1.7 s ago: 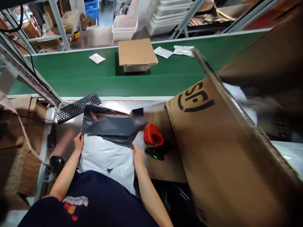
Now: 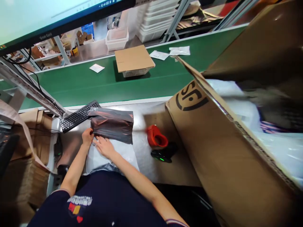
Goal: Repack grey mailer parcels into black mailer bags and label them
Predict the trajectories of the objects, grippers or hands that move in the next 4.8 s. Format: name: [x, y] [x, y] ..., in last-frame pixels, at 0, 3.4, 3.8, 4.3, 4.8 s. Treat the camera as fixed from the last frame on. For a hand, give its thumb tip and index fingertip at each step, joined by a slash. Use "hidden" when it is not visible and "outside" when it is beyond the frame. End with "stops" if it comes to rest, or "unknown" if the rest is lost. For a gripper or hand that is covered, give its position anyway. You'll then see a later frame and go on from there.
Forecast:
black mailer bag: [113, 125] [119, 123] [121, 99] [119, 130] [120, 136]
left hand: [92, 134]/[93, 133] [90, 101]/[87, 104] [84, 75]/[85, 77] [90, 148]/[90, 147] [95, 158]/[92, 158]
right hand: [98, 146]/[95, 142] [154, 107]/[156, 110] [169, 71]/[163, 72] [147, 156]/[147, 151] [140, 168]/[144, 172]

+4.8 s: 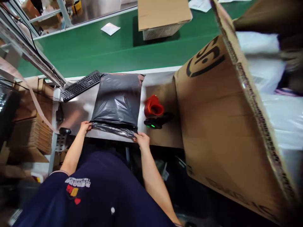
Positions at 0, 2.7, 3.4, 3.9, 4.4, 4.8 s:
left hand: [92, 123]/[90, 123] [110, 125]/[112, 124] [105, 131]/[109, 124] [91, 136]/[96, 128] [90, 131]/[96, 126] [91, 131]/[95, 126]
right hand: [131, 130]/[134, 134] [159, 162]/[159, 168] [121, 136]/[119, 124] [131, 143]/[127, 132] [139, 136]/[132, 132] [141, 140]/[132, 132]

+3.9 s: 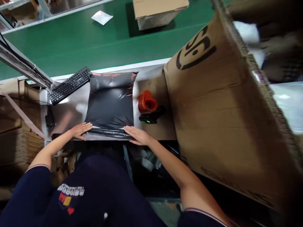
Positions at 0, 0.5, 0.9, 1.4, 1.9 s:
left hand: [87, 140]/[92, 130] [86, 135]/[91, 128] [87, 134]/[90, 128] [88, 132]/[92, 129] [88, 118]/[87, 122]
right hand: [129, 141]/[123, 131] [136, 133]/[128, 130] [138, 137]/[129, 130] [141, 135]/[134, 129] [135, 121]/[140, 129]

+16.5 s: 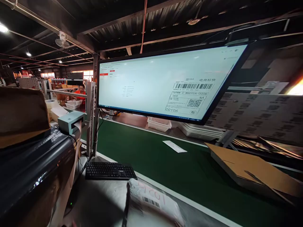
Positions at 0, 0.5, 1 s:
grey mailer parcel with barcode and red writing: [151, 207] outside outside

